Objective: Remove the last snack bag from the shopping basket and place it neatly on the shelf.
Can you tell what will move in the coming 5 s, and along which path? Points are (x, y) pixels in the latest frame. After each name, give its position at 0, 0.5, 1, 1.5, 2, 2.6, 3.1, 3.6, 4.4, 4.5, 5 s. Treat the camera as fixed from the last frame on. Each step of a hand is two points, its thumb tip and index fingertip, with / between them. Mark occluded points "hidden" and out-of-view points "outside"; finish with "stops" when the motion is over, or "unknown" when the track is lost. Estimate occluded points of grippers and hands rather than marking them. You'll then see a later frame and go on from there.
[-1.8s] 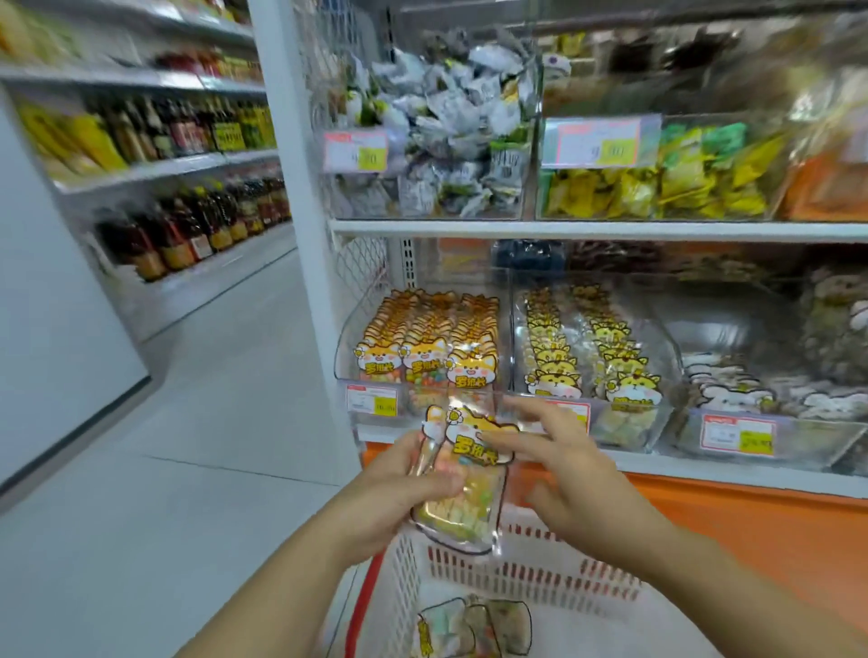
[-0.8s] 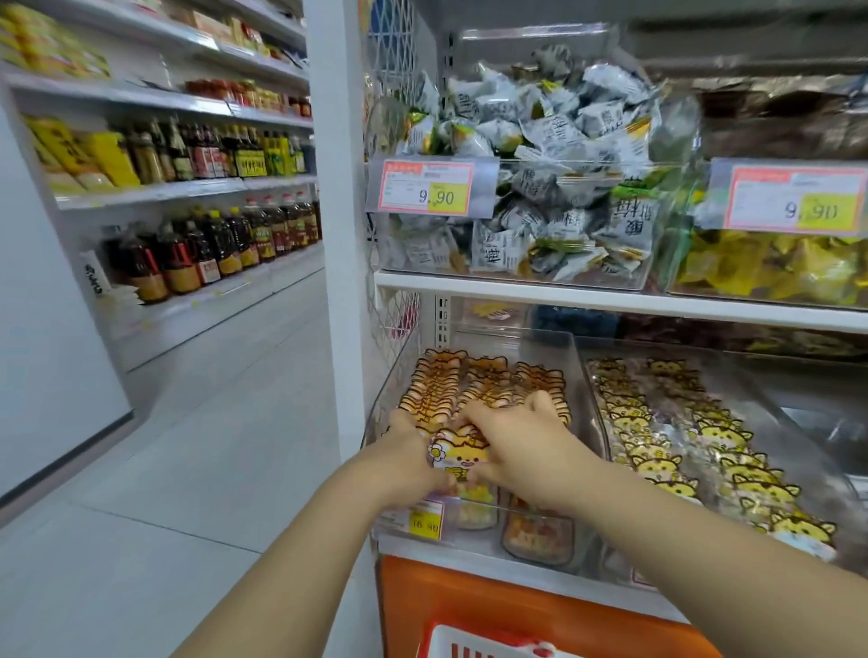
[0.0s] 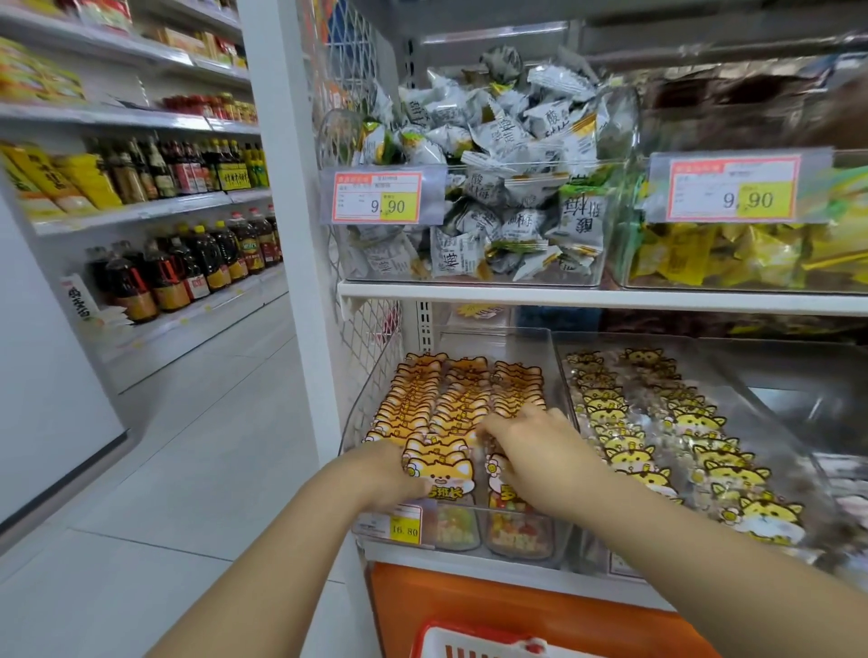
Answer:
left hand: (430, 487)/(409, 484) (439, 490)/(420, 449) (451, 490)/(419, 439) (440, 487)/(418, 486) (438, 491)/(419, 486) (441, 489)/(413, 489) (456, 482)/(421, 480) (440, 463)/(410, 452) (435, 477)/(417, 452) (430, 477)/(415, 443) outside
right hand: (511, 462)/(481, 436) (549, 478)/(498, 425) (550, 471)/(490, 411) (513, 442)/(534, 448) (557, 413)/(521, 422) (505, 436)/(508, 421) (537, 462)/(505, 419) (517, 496)/(496, 471) (510, 503)/(501, 493) (516, 508)/(499, 494) outside

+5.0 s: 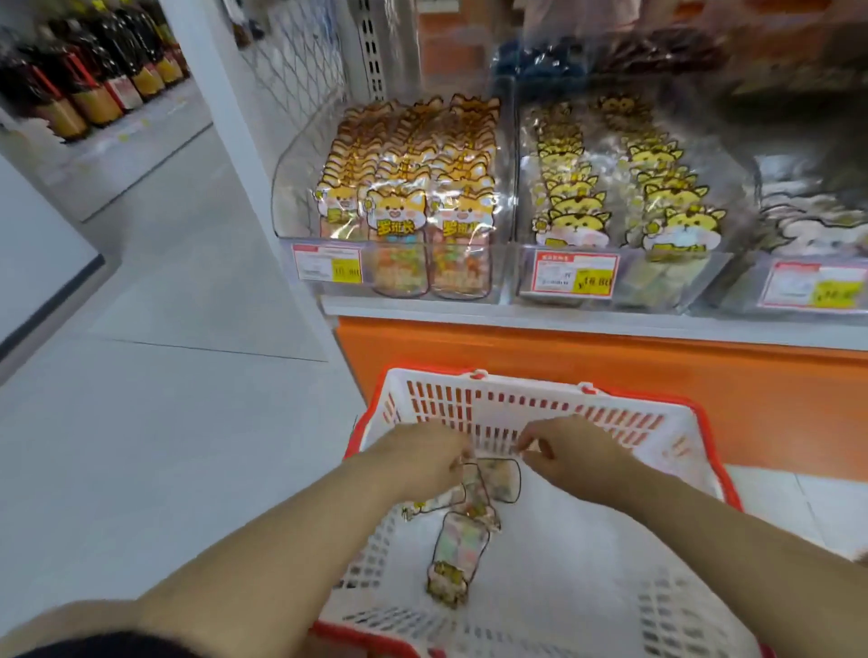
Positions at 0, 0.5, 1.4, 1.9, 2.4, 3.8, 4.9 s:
pair of orange hamster-print candy bags: (488, 488) (488, 488) (507, 498) (527, 447) (532, 409) (399, 254) (401, 243)
left hand: (465, 464)/(470, 453) (454, 531)/(463, 492) (460, 556)/(464, 515) (527, 467)/(502, 423) (533, 425)/(504, 387) (388, 260)/(383, 212) (357, 222)/(369, 181)
right hand: (525, 453)/(514, 450) (503, 529)/(534, 515) (522, 491)/(529, 498) (535, 432)/(538, 428) (530, 354)/(538, 373) (389, 231)/(407, 210) (384, 239)/(381, 183)

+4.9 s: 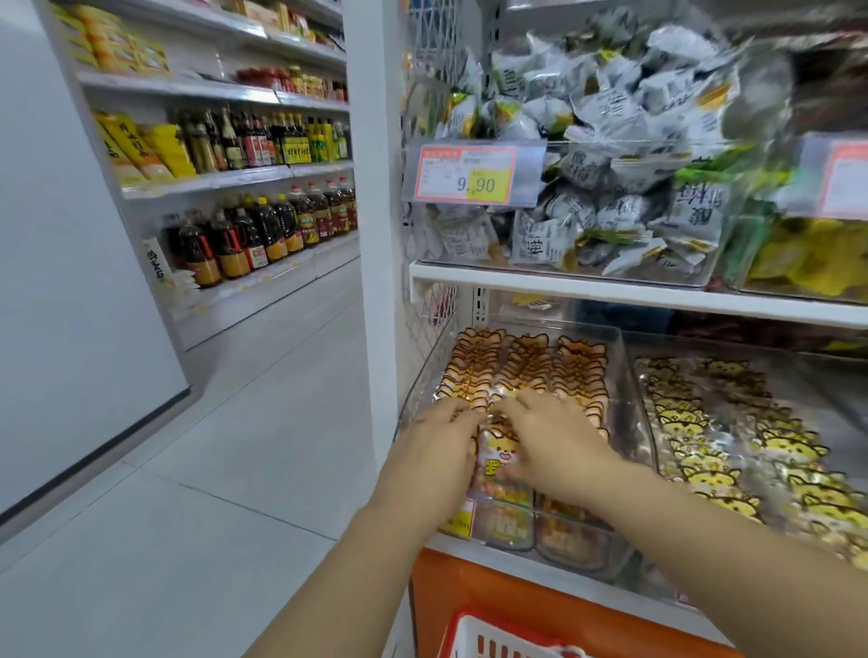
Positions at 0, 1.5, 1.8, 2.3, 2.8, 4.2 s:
pair of orange hamster-print candy bags: (505, 475) (521, 487) (523, 487) (525, 487) (525, 486) (537, 471)
left hand: (470, 457)/(486, 416) (486, 484)/(478, 408) (505, 476)/(485, 416) (477, 414)/(484, 413) (485, 409)/(486, 394) (470, 455)/(478, 435)
right hand: (492, 473)/(493, 411) (516, 464)/(528, 443) (507, 462)/(515, 434) (540, 439)/(541, 451) (545, 424)/(525, 432) (538, 451)/(528, 426)

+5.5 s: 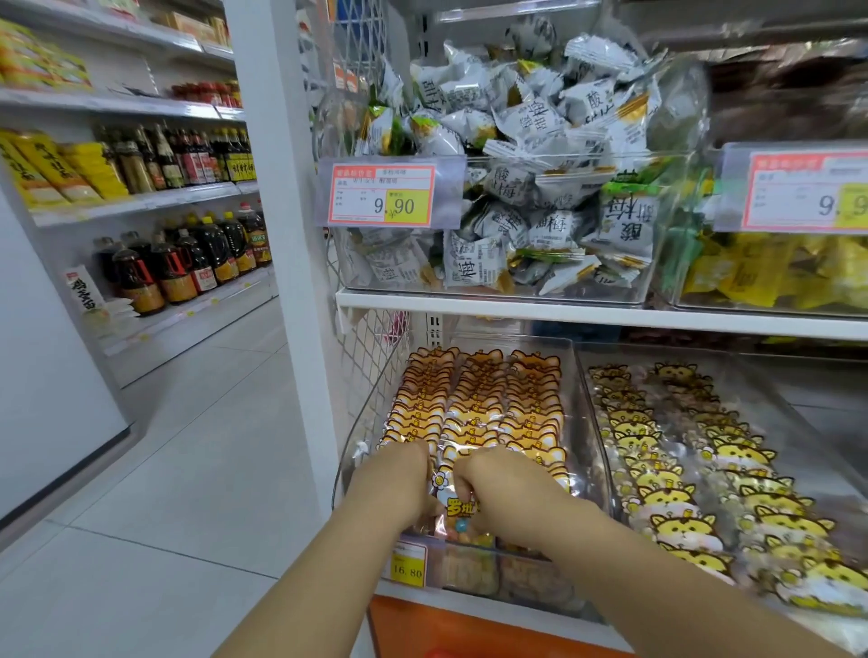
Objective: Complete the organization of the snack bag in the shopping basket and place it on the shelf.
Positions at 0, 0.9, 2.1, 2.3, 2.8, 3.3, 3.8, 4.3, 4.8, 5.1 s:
pair of orange hamster-print candy bags: (465, 518) (472, 536) stops
yellow cat-print marshmallow bag: hidden outside outside outside outside outside outside outside (863, 489) (846, 502)
yellow cat-print marshmallow bag: hidden outside outside outside outside outside outside (747, 501) (764, 497) (717, 481)
left hand: (440, 509)/(423, 474) outside outside outside outside outside/(782, 632) (831, 575)/(697, 452) (657, 467)/(644, 425) (703, 477)/(688, 449) (698, 579)/(676, 500)
right hand: (479, 516)/(466, 502) outside outside outside outside outside (822, 567)/(788, 558) (856, 477)/outside (763, 504)/(742, 463) (768, 612)/(745, 510)

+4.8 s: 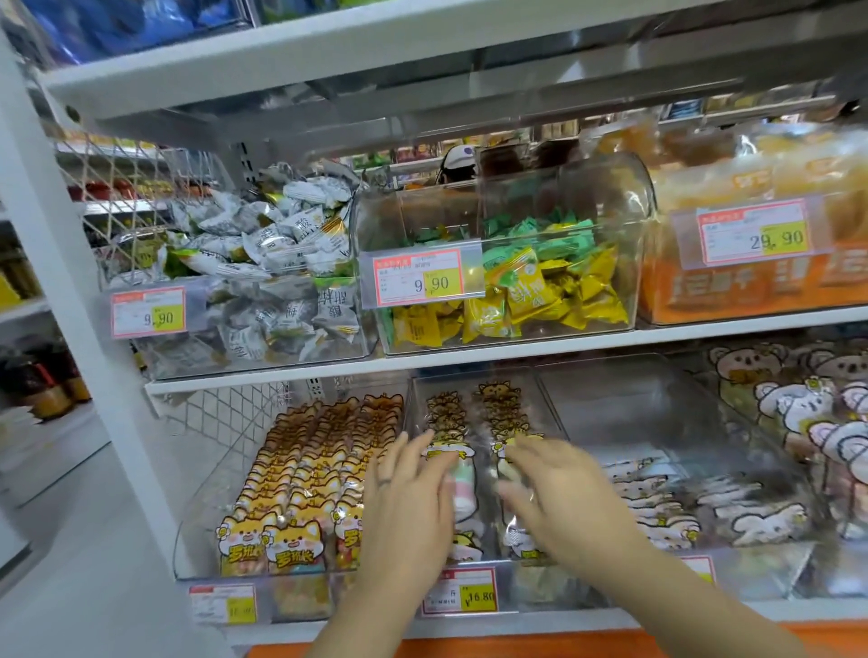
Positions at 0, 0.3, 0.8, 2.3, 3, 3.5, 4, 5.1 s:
yellow cat-print marshmallow bag: (454, 482) (448, 476) (445, 468) (462, 482) (486, 486) (442, 525) (438, 539) (444, 530)
left hand: (455, 475)/(460, 454) (469, 557)/(467, 497) (470, 553)/(473, 489) (467, 549)/(469, 492) (440, 583)/(444, 515) (439, 558)/(422, 504) (437, 555)/(416, 557) (430, 544)/(422, 533)
right hand: (494, 486)/(505, 457) (510, 570)/(518, 494) (511, 560)/(519, 484) (480, 476)/(493, 495) (512, 503)/(503, 491) (477, 535)/(484, 538) (475, 587)/(469, 534) (468, 571)/(480, 542)

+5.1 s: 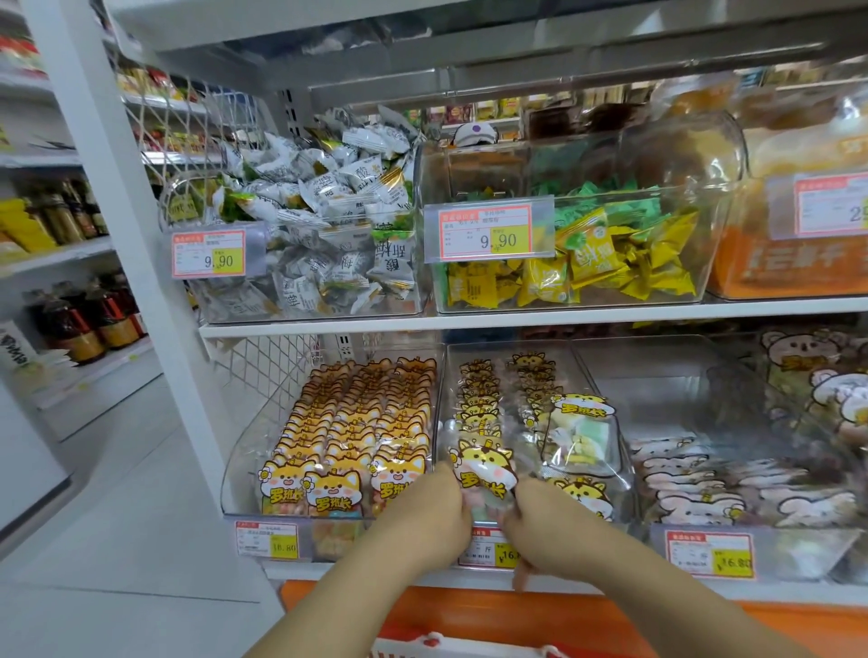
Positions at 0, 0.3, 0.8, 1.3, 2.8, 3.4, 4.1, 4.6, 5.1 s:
yellow cat-print marshmallow bag: (580, 433) (580, 433) (580, 433) (580, 433) (580, 433) (580, 433) (580, 433) (600, 440) (613, 420)
yellow cat-print marshmallow bag: (484, 488) (481, 489) (477, 485) (483, 495) (488, 511) (488, 511) (489, 507) (494, 509) (500, 511)
left hand: (465, 502)/(456, 491) (474, 525)/(442, 475) (453, 460)/(446, 397) (471, 478)/(473, 465) (485, 493)/(483, 472) (444, 484)/(465, 475) (435, 477)/(463, 467) (545, 447)/(536, 421) (558, 466)/(549, 435)
right hand: (500, 530)/(510, 505) (504, 525)/(499, 479) (488, 508)/(496, 498) (510, 532)/(504, 500) (527, 538)/(497, 497) (529, 557)/(511, 514) (504, 562)/(500, 515) (597, 449)/(614, 421) (594, 455)/(615, 404)

